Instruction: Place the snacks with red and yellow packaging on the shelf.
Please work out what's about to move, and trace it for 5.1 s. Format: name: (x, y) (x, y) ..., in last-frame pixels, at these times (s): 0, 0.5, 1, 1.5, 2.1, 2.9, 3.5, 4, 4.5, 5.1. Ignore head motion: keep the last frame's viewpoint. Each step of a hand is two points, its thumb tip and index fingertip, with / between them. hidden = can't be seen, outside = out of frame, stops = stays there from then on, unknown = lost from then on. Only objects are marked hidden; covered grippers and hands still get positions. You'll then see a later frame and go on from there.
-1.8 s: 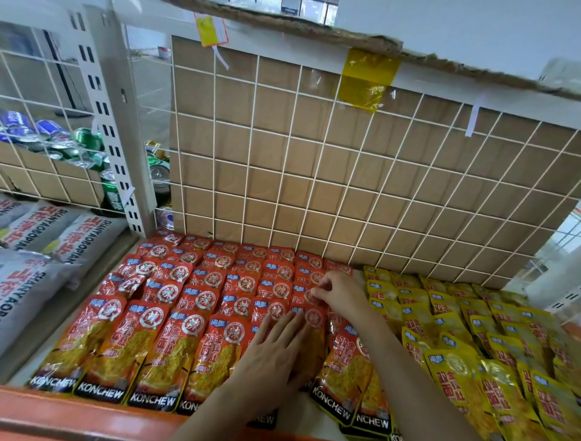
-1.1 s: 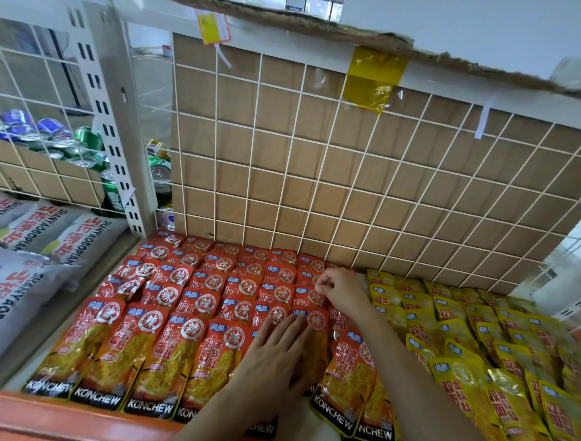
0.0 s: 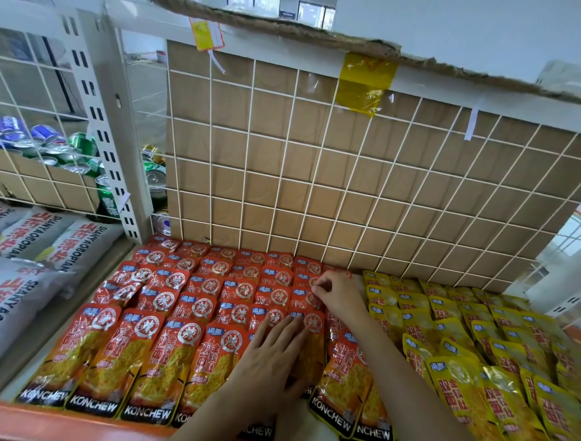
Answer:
red KONCHEW snack packet: (343, 378) (343, 378) (343, 378) (343, 378) (343, 380) (310, 384) (308, 398) (320, 405) (319, 409) (319, 409)
left hand: (312, 370)/(300, 345) (327, 371)/(324, 312) (327, 369)/(326, 312) (326, 374)/(314, 331) (309, 391)/(312, 346) (318, 368)/(321, 307) (307, 392)/(304, 343) (321, 414)/(309, 351) (311, 394)/(304, 354) (299, 362)/(274, 330)
right hand: (313, 283)/(315, 284) (307, 282)/(310, 280) (306, 286)/(311, 288) (307, 284)/(311, 282) (335, 357)/(354, 321) (329, 329)/(329, 325) (333, 350)/(333, 328) (336, 352)/(334, 332) (317, 324)/(310, 294) (314, 327)/(312, 297)

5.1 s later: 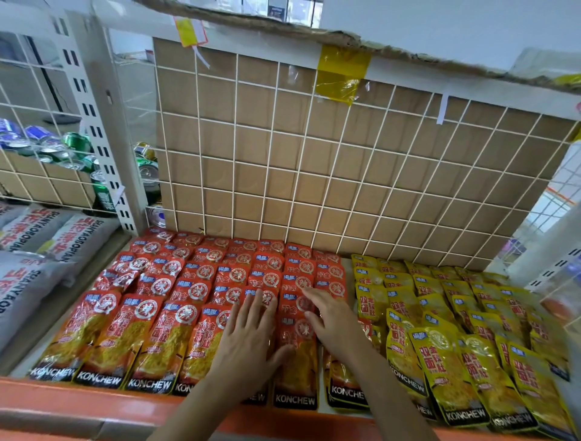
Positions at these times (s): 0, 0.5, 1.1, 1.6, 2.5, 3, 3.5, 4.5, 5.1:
red KONCHEW snack packet: (343, 373) (343, 373) (343, 373) (343, 373) (345, 359) (344, 362) (347, 355) (342, 343) (340, 367)
left hand: (290, 336)/(266, 310) (290, 335)/(269, 310) (273, 318)/(260, 302) (274, 323)/(266, 311) (314, 358)/(304, 339) (313, 361)/(304, 341) (314, 364)/(305, 338) (314, 365)/(306, 333) (338, 374)/(332, 337)
right hand: (303, 304)/(301, 278) (293, 312)/(301, 279) (285, 317)/(300, 280) (285, 316)/(299, 280) (333, 333)/(352, 298) (324, 339)/(340, 309) (331, 318)/(339, 309) (337, 302)/(345, 300) (352, 340)/(350, 322)

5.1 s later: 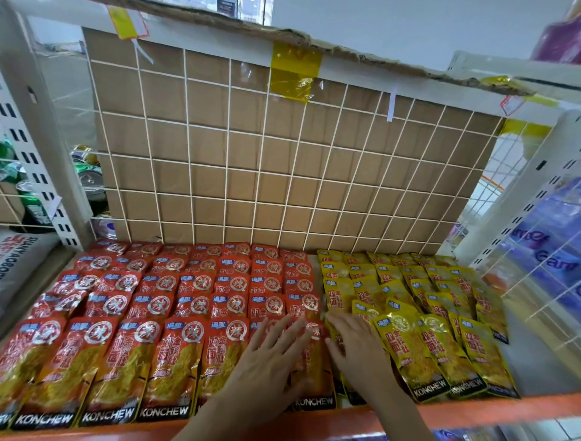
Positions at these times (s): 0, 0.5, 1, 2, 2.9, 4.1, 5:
left hand: (312, 371)/(304, 334) (317, 381)/(303, 344) (315, 381)/(304, 342) (320, 383)/(307, 340) (317, 347)/(304, 315) (300, 313)/(279, 271) (291, 274)/(290, 252)
right hand: (324, 335)/(321, 317) (333, 337)/(321, 304) (328, 339)/(320, 307) (303, 308)/(301, 284) (298, 291)/(296, 267) (297, 289)/(299, 265) (298, 270)/(297, 252)

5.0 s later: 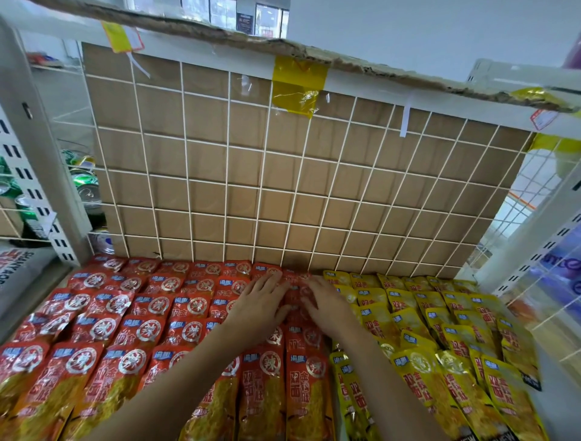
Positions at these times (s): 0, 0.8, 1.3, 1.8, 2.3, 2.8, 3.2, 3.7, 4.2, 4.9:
yellow KONCHEW snack packet: (382, 366) (382, 366) (382, 366) (382, 366) (382, 366) (382, 366) (382, 366) (386, 382) (387, 383) (396, 368)
yellow KONCHEW snack packet: (349, 396) (349, 396) (349, 396) (349, 396) (349, 396) (349, 396) (349, 396) (349, 396) (368, 399) (361, 394)
yellow KONCHEW snack packet: (431, 391) (431, 391) (431, 391) (431, 391) (431, 391) (431, 391) (431, 391) (438, 403) (437, 404) (463, 401)
yellow KONCHEW snack packet: (472, 396) (472, 396) (472, 396) (472, 396) (472, 396) (472, 396) (472, 396) (469, 383) (484, 378) (533, 421)
yellow KONCHEW snack packet: hidden hidden hidden hidden hidden (394, 429) (394, 429) (394, 429) (403, 435) (417, 424)
left hand: (292, 299)/(292, 273) (319, 382)/(310, 346) (314, 434)/(323, 384) (284, 381)/(261, 350) (276, 395)/(255, 365) (270, 395)/(263, 338) (308, 372)/(291, 328) (382, 386)/(366, 359) (378, 381)/(341, 329) (395, 376)/(383, 335)
right hand: (301, 293)/(301, 273) (307, 296)/(311, 297) (302, 322)/(304, 311) (303, 344)/(302, 315) (295, 381)/(297, 330) (381, 394)/(381, 348) (454, 414)/(453, 376) (474, 394)/(435, 340) (443, 393)/(411, 342) (447, 375)/(428, 335)

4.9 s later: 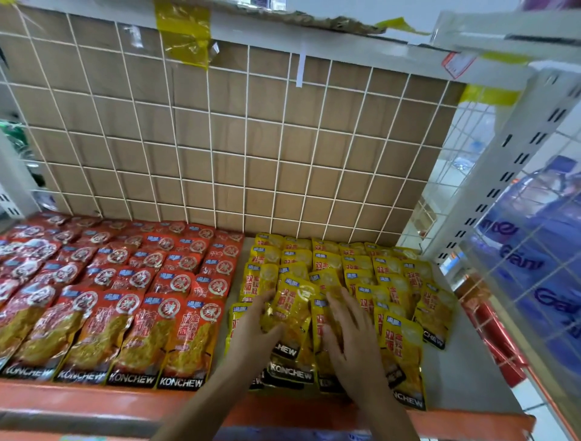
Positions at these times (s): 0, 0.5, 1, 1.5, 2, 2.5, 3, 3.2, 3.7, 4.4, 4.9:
yellow KONCHEW snack packet: (289, 317) (301, 318) (300, 324) (302, 326) (303, 329) (303, 329) (303, 329) (303, 329) (302, 324) (280, 317) (246, 347)
yellow KONCHEW snack packet: (240, 332) (240, 332) (245, 338) (253, 321) (248, 318) (245, 311) (243, 302) (245, 304) (218, 296) stops
yellow KONCHEW snack packet: (327, 344) (340, 362) (337, 379) (329, 368) stops
yellow KONCHEW snack packet: (389, 364) (387, 358) (376, 359) (357, 341) stops
yellow KONCHEW snack packet: (292, 366) (294, 369) (284, 354) stops
left hand: (284, 324)/(279, 286) (301, 329)/(288, 286) (245, 373)/(264, 316) (256, 327)/(273, 285) (259, 337)/(260, 291) (257, 335)/(263, 297) (266, 339)/(275, 299) (261, 339)/(266, 306) (270, 327)/(272, 310) (247, 324)/(255, 300) (253, 382)/(262, 349)
right hand: (321, 321)/(324, 289) (309, 325)/(319, 284) (297, 315)/(305, 283) (294, 295)/(301, 272) (268, 272)/(262, 251) (270, 270)/(263, 260) (272, 258)/(262, 259) (272, 258)/(263, 260) (295, 273)/(303, 270) (289, 275)/(290, 276) (255, 296)/(249, 297)

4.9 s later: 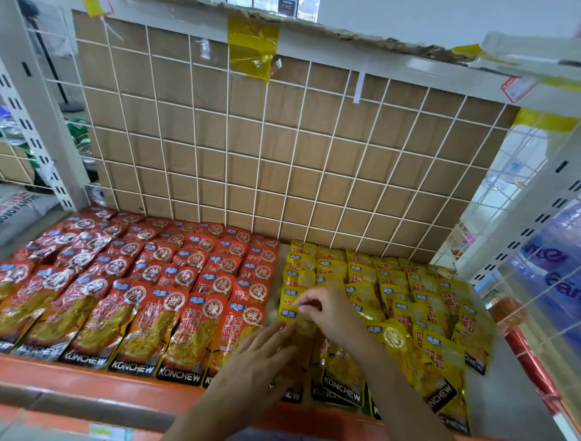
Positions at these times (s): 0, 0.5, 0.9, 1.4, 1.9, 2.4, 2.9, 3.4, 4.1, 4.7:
yellow KONCHEW snack packet: (376, 396) (376, 396) (376, 396) (376, 396) (376, 396) (376, 396) (376, 396) (385, 399) (397, 405) (410, 398)
yellow KONCHEW snack packet: (343, 366) (343, 366) (343, 366) (343, 366) (343, 366) (343, 366) (343, 366) (351, 347) (339, 360) (349, 355)
left hand: (294, 390)/(301, 357) (304, 383)/(309, 344) (308, 380)/(311, 340) (314, 337)/(315, 318) (315, 289)/(297, 252) (312, 284)/(292, 249) (315, 284)/(313, 254) (317, 342)/(317, 315) (322, 348)/(318, 329) (342, 346)/(321, 332)
right hand: (296, 304)/(289, 304) (306, 293)/(302, 279) (303, 290)/(302, 283) (332, 287)/(331, 278) (325, 291)/(325, 273) (315, 294)/(311, 272) (340, 289)/(341, 271) (330, 347)/(354, 303) (365, 319)/(366, 291) (357, 306)/(354, 304)

